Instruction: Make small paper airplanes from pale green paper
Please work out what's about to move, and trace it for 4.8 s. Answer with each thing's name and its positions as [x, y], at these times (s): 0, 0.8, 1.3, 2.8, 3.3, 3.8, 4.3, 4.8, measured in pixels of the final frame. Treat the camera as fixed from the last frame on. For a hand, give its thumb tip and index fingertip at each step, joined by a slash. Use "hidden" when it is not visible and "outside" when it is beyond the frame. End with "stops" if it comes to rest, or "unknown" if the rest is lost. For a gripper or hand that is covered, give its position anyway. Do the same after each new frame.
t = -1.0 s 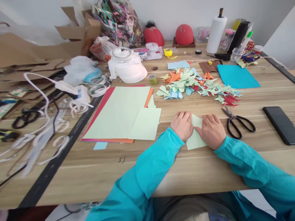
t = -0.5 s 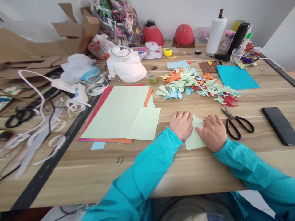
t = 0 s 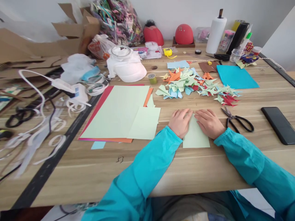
left hand: [188, 119]/[193, 112] [190, 122]/[197, 117] [191, 125]/[195, 125] stops

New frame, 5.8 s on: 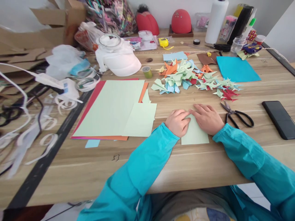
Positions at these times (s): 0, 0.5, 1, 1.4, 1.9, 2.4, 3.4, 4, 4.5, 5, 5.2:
small pale green paper being folded: [194, 130] [194, 130] [194, 130] [194, 129] [193, 130] [195, 131] [195, 130] [186, 103] [179, 93] [188, 90] [175, 100]
left hand: [188, 122]/[191, 120] [189, 122]/[191, 121] [188, 122]/[191, 120] [185, 123]/[188, 120] [181, 124]/[184, 124] [195, 117]/[192, 119] [186, 116]/[183, 122] [196, 119]/[194, 111] [185, 106]/[183, 103] [181, 104]/[168, 93] [186, 108]/[190, 103]
right hand: [197, 116]/[189, 110] [197, 116]/[190, 111] [197, 115]/[190, 110] [197, 115]/[191, 110] [197, 116]/[190, 111] [196, 114]/[194, 106] [193, 108]/[200, 110] [200, 95]/[202, 103] [196, 100]/[196, 104] [202, 97]/[200, 98] [193, 107]/[189, 106]

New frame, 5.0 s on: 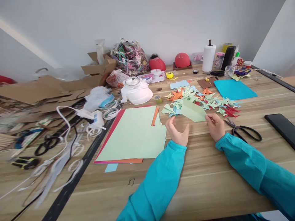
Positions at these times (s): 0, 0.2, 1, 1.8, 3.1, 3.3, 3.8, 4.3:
small pale green paper being folded: [193, 111] [183, 121] [185, 122] [195, 131] [198, 143] [203, 145] stops
left hand: [189, 124]/[177, 116] [193, 127]/[197, 122] [189, 124]/[192, 124] [191, 131]/[194, 125] [192, 126]/[193, 128] [196, 130]/[196, 133] stops
right hand: [206, 117]/[204, 117] [199, 125]/[196, 125] [200, 126]/[196, 124] [203, 128]/[200, 128] [197, 127]/[197, 128] [195, 130]/[197, 128] [196, 128]/[196, 127] [197, 123]/[196, 126]

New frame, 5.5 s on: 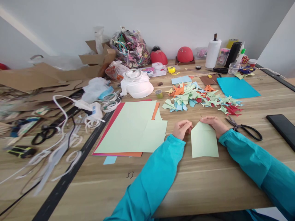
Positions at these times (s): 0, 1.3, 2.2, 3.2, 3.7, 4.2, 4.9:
small pale green paper being folded: [204, 140] [202, 140] [202, 145] [199, 136] [197, 135] [199, 133] [201, 137]
left hand: [192, 123]/[192, 129] [195, 125]/[194, 126] [196, 122]/[191, 129] [191, 118]/[188, 124] [188, 117]/[189, 120] [191, 119]/[190, 119] [192, 127]/[198, 124]
right hand: [200, 121]/[201, 121] [197, 125]/[198, 126] [194, 132]/[197, 133] [198, 120]/[195, 126] [197, 122]/[195, 125] [200, 119]/[200, 120] [201, 124]/[200, 124]

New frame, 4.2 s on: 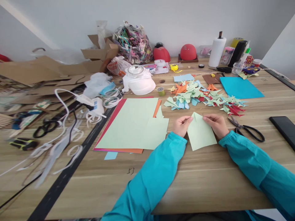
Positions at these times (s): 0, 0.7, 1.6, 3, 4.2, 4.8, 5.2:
left hand: [193, 118]/[192, 118] [193, 126]/[199, 123] [195, 127]/[198, 124] [195, 127]/[197, 125] [197, 127]/[198, 124] [195, 127]/[197, 126] [195, 126]/[198, 123]
right hand: [203, 118]/[202, 119] [203, 123]/[202, 123] [204, 123]/[205, 124] [205, 124]/[207, 125] [203, 129]/[201, 132] stops

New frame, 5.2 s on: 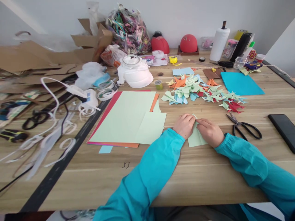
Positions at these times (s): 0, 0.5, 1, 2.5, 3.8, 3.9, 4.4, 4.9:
left hand: [192, 122]/[195, 119] [194, 123]/[197, 120] [194, 122]/[196, 119] [193, 122]/[196, 118] [198, 125]/[197, 118] stops
right hand: [199, 126]/[196, 128] [200, 126]/[196, 128] [199, 126]/[197, 128] [203, 128]/[198, 127] [199, 131]/[197, 125] [197, 133]/[195, 123] [195, 136]/[194, 123] [195, 136]/[195, 123]

